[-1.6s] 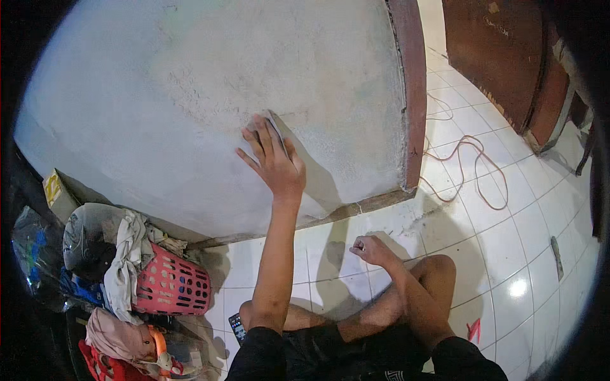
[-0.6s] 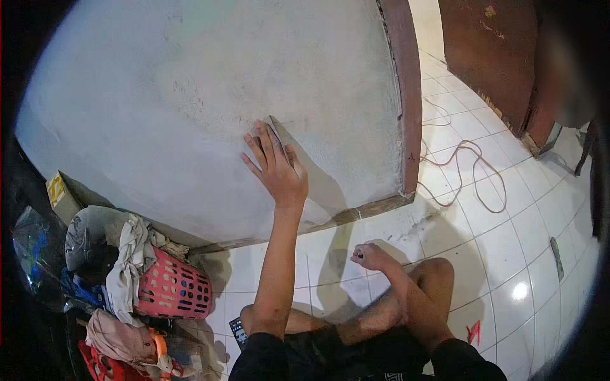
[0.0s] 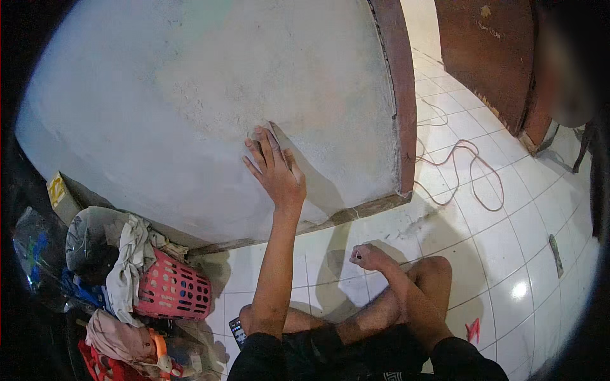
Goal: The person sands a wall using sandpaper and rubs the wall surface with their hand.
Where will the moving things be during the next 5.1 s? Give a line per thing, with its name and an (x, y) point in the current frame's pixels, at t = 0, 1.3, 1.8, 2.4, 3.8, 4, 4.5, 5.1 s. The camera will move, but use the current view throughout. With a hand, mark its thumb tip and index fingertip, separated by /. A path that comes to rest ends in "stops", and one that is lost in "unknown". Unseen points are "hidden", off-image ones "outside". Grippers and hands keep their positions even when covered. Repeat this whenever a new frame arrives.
folded reddish-brown sandpaper: (270, 134) (275, 144) (279, 147) (328, 218) (358, 233) stops
small cigarette: (357, 257) (359, 260) (358, 260) (355, 238) hidden hidden hidden hidden
left hand: (287, 151)/(265, 129) (292, 159)/(271, 136) (294, 163)/(274, 141) (335, 225)/(329, 214) (413, 304)/(411, 281) (412, 299)/(412, 280) (420, 306)/(420, 281) (417, 294)/(418, 277)
right hand: (352, 261)/(356, 256) (353, 263)/(357, 259) (354, 263)/(357, 259) (348, 240)/(351, 244) (359, 229)/(357, 231) (358, 230)/(357, 232) (356, 233)/(357, 234) (355, 236)/(357, 236)

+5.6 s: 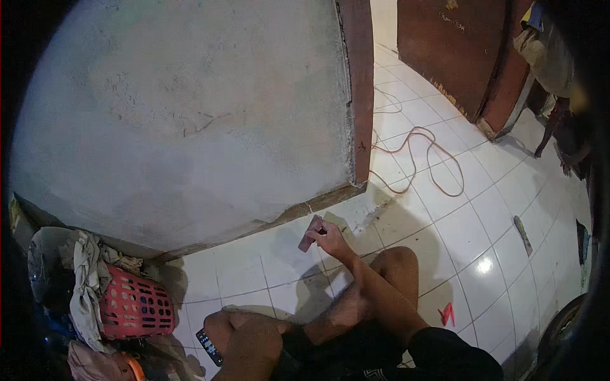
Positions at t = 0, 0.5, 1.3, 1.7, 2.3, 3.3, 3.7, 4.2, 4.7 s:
folded reddish-brown sandpaper: (311, 232) (318, 236) (311, 261) (309, 259) (311, 258) (308, 196) (241, 134) stops
small cigarette: hidden hidden (286, 275) (287, 274) (288, 273) (290, 265) (291, 262) (292, 259) (293, 257)
left hand: (385, 289)/(386, 274) (344, 271)/(345, 254) (296, 269)/(297, 268) (298, 267)/(297, 270) (298, 266)/(296, 270) (297, 258)/(299, 263) (296, 254)/(299, 258) stops
right hand: (309, 234)/(313, 234) (314, 232)/(318, 229) (310, 259)/(315, 259) (308, 261)/(309, 258) (310, 264)/(310, 258) (301, 198)/(299, 189) (251, 142)/(238, 132) (254, 141)/(240, 128) (255, 142)/(245, 129)

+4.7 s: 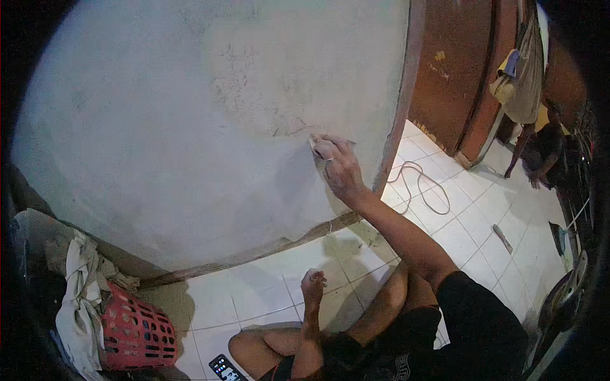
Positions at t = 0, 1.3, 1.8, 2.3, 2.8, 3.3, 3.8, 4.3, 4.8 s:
folded reddish-brown sandpaper: (316, 147) (317, 149) (327, 156) (318, 152) (316, 153) (323, 153) (315, 151) (308, 148) (322, 158)
right hand: (322, 156)/(318, 143) (321, 154)/(315, 139) (327, 158)/(324, 144) (324, 157)/(315, 141) (319, 151)/(315, 138) (323, 154)/(320, 141) (317, 151)/(313, 142) (311, 157)/(306, 146) (321, 160)/(319, 149)

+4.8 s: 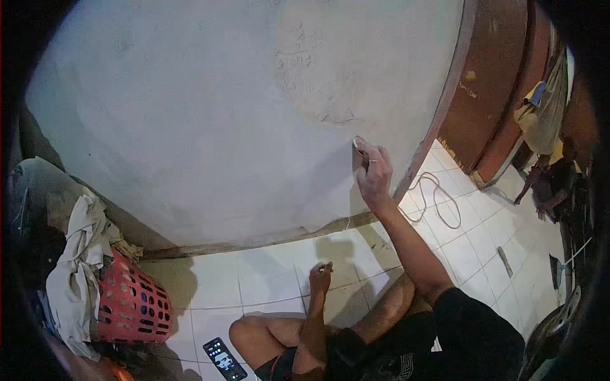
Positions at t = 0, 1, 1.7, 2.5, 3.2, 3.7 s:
folded reddish-brown sandpaper: (359, 152) (332, 134) (332, 132) (337, 129) (333, 123) (335, 138)
right hand: (357, 154)/(358, 143) (340, 142)/(335, 128) (340, 139)/(333, 122) (322, 126)/(332, 122) (322, 122)/(331, 118) (324, 137)/(334, 133)

